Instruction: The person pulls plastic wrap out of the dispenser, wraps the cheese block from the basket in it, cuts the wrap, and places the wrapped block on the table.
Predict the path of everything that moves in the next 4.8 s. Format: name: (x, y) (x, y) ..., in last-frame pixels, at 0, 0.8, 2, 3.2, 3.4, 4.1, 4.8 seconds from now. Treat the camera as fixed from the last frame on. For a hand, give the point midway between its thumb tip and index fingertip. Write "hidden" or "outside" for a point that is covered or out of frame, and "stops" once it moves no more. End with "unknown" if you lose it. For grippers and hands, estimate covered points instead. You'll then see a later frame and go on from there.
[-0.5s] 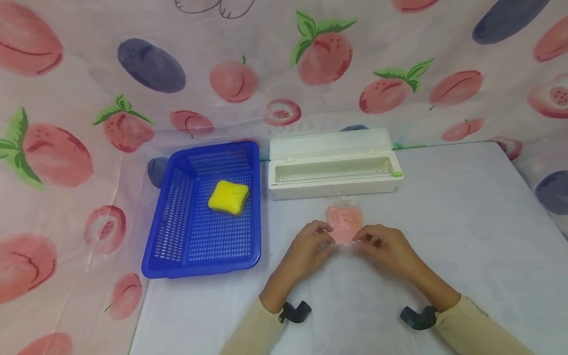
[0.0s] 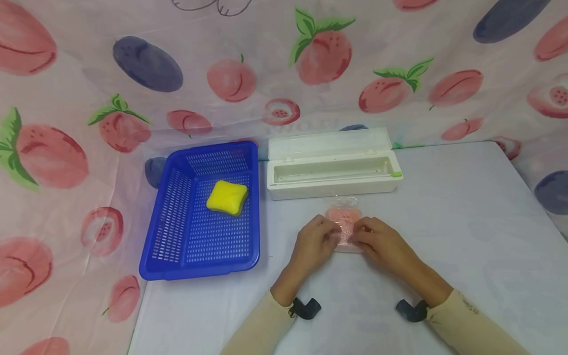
pink block in plastic wrap: (344, 229) (344, 228) (339, 226) (335, 237) stops
left hand: (338, 233) (339, 239) (344, 238) (338, 236) (338, 246) (334, 246) (335, 256)
right hand: (355, 240) (358, 237) (373, 231) (360, 247) (354, 259) (347, 246) (350, 251)

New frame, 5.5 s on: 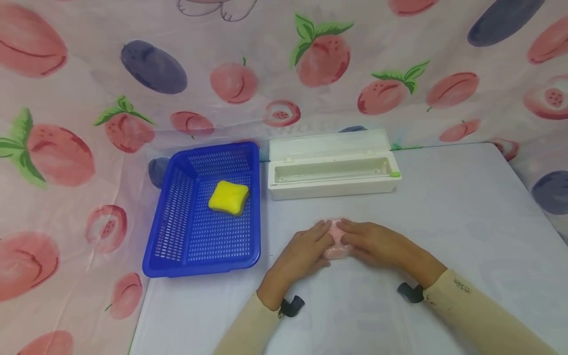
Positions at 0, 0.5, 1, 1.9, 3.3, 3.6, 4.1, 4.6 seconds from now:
pink block in plastic wrap: (336, 239) (344, 251) (348, 254) (358, 249) (438, 205) (439, 206) (436, 200) (436, 200)
left hand: (334, 251) (336, 237) (339, 236) (343, 227) (416, 212) (417, 214) (399, 220) (316, 206)
right hand: (344, 244) (346, 233) (348, 236) (365, 224) (452, 206) (452, 207) (456, 209) (440, 189)

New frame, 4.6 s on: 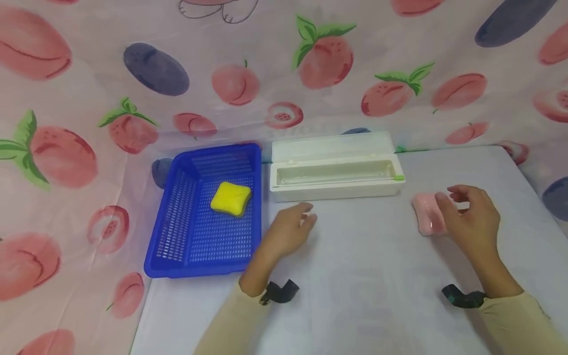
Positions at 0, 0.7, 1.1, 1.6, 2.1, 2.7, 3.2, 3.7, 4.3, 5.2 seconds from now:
clear plastic wrap sheet: hidden hidden hidden (324, 180) (325, 181) (334, 172) (329, 167) (325, 165) (331, 166) (334, 156)
left hand: (317, 209) (302, 179) (302, 187) (300, 183) (300, 182) (318, 178) (312, 174) (290, 169) (290, 160) (290, 150)
right hand: (445, 193) (349, 178) (349, 184) (354, 181) (355, 178) (352, 163) (353, 148) (357, 148) (375, 162) (380, 146)

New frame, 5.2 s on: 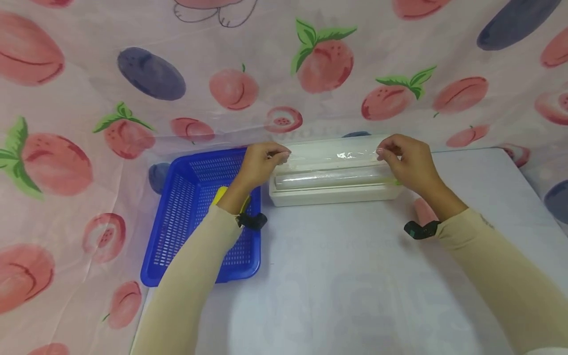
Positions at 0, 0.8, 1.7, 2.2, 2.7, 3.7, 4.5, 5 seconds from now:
clear plastic wrap sheet: (334, 161) (327, 174) (334, 156) (337, 145) (339, 135) (346, 143) (346, 256) (343, 254)
left hand: (290, 154) (292, 166) (287, 140) (284, 130) (281, 115) (276, 142) (295, 302) (302, 313)
right hand: (381, 151) (367, 164) (387, 129) (394, 115) (407, 99) (437, 111) (424, 284) (401, 304)

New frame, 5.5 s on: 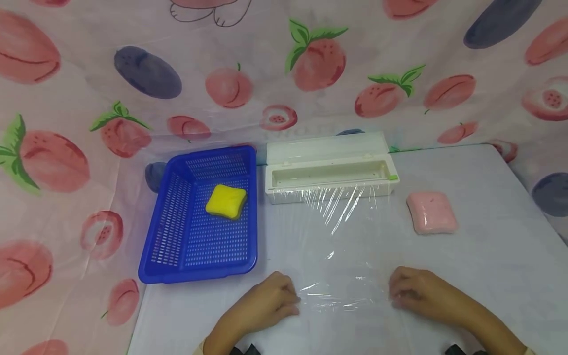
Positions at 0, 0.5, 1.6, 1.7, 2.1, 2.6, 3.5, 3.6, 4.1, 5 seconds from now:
yellow cheese block: (225, 201) (225, 201) (225, 201) (225, 201) (225, 201) (225, 201) (228, 203) (229, 202) (220, 188) (343, 252)
left hand: (300, 303) (292, 290) (283, 293) (280, 292) (237, 246) (216, 193) (218, 200) (217, 200) (207, 189) (328, 250)
right hand: (393, 302) (401, 289) (382, 275) (383, 276) stops

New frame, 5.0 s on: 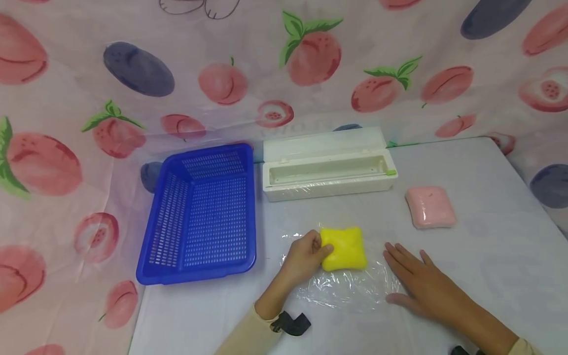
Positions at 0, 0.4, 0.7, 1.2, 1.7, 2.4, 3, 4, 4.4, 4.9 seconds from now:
clear plastic wrap sheet: (335, 254) (335, 254) (335, 254) (337, 253) (336, 252) (336, 245) (337, 234) (335, 226) (335, 226) (335, 221)
left hand: (327, 248) (328, 253) (328, 254) (315, 283) (296, 297) (294, 283) (291, 252) (331, 255) (326, 257) (325, 256)
right hand: (385, 276) (384, 275) (385, 275) (390, 275) (390, 290) (390, 268) (381, 261) (353, 257) (356, 258) (354, 253)

